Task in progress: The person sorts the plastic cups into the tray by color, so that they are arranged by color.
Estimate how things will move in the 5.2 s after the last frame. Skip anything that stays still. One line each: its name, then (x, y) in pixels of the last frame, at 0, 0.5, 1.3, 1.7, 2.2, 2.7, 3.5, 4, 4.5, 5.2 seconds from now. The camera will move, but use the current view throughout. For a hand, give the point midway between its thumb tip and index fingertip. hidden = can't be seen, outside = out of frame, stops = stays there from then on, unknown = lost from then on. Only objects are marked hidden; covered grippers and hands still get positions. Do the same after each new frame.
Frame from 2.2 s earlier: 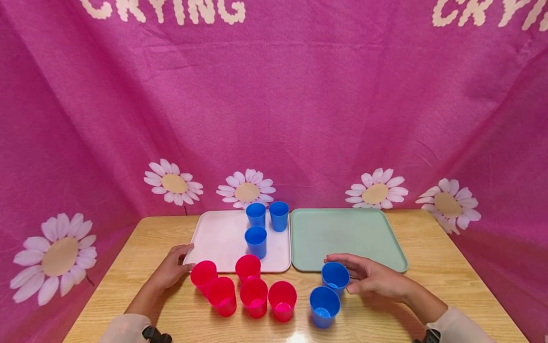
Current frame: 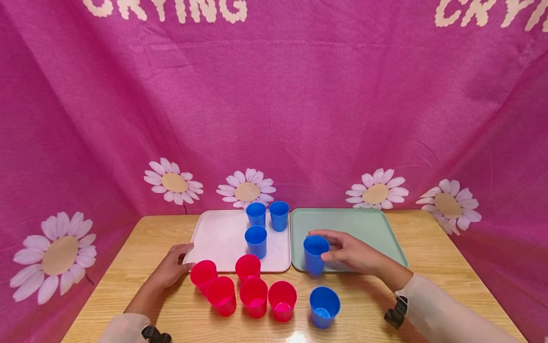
blue plastic cup: (316, 253) (299, 242) (282, 237) (280, 238) stops
right hand: (316, 241) (299, 230) (283, 226) (280, 227) (280, 228) (287, 228) (315, 239) (326, 264) (323, 282) (324, 287)

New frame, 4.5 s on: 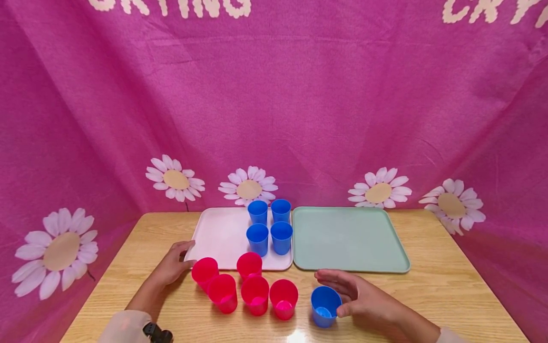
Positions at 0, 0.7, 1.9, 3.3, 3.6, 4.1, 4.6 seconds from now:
blue plastic cup: (325, 305) (325, 301) (292, 258) (281, 249) stops
right hand: (325, 281) (326, 286) (294, 250) (285, 244) (287, 245) (328, 242) (376, 241)

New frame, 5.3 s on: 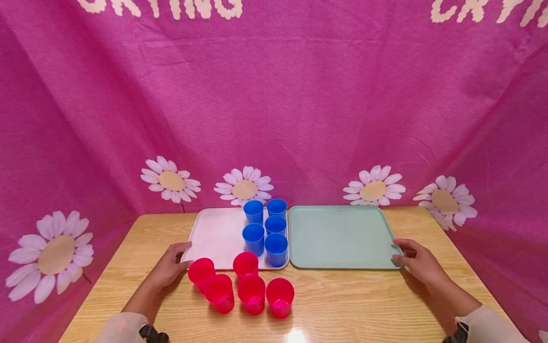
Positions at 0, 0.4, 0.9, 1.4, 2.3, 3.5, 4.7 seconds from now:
red plastic cup: (201, 272) (201, 272) (201, 272) (201, 272) (201, 266) (274, 192) (330, 199)
left hand: (199, 249) (199, 249) (191, 247) (211, 258) (210, 257) (280, 183) (334, 193)

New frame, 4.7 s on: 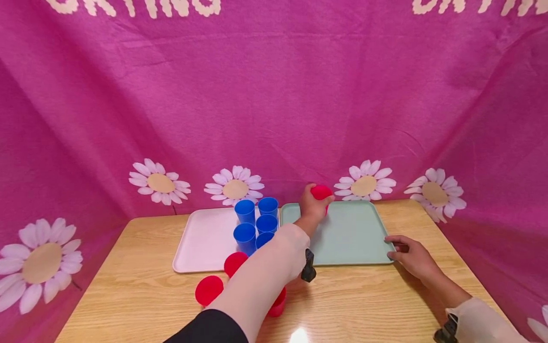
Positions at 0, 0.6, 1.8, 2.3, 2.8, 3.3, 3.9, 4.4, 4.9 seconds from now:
red plastic cup: (210, 292) (210, 292) (210, 292) (210, 292) (210, 292) (210, 292) (211, 295) (209, 295) (198, 271)
left hand: (325, 190) (328, 195) (314, 178) (284, 195) (248, 230) (224, 262) (226, 280) (223, 282) (211, 259)

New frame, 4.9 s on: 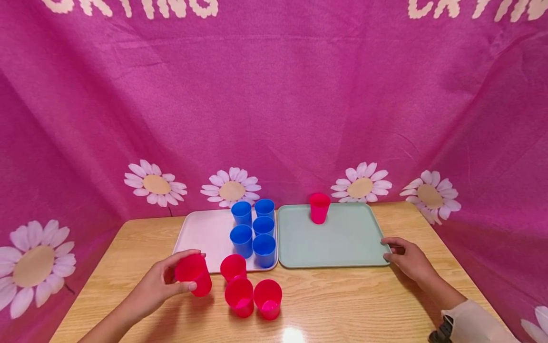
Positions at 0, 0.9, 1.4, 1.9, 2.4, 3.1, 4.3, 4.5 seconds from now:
red plastic cup: (193, 273) (241, 225) (282, 221) (312, 221) (318, 223) (323, 228) stops
left hand: (207, 261) (251, 212) (293, 210) (321, 212) (325, 214) (329, 218) stops

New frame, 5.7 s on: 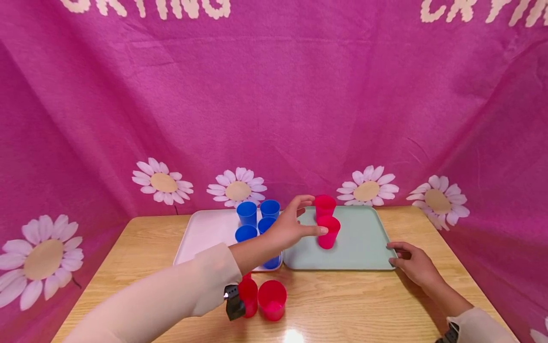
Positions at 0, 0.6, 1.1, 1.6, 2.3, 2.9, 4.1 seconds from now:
red plastic cup: hidden (239, 269) (239, 269) (239, 269) (238, 267) (238, 266) (237, 245)
left hand: (322, 211) (282, 218) (249, 229) (237, 249) (245, 259) (245, 260) (243, 235)

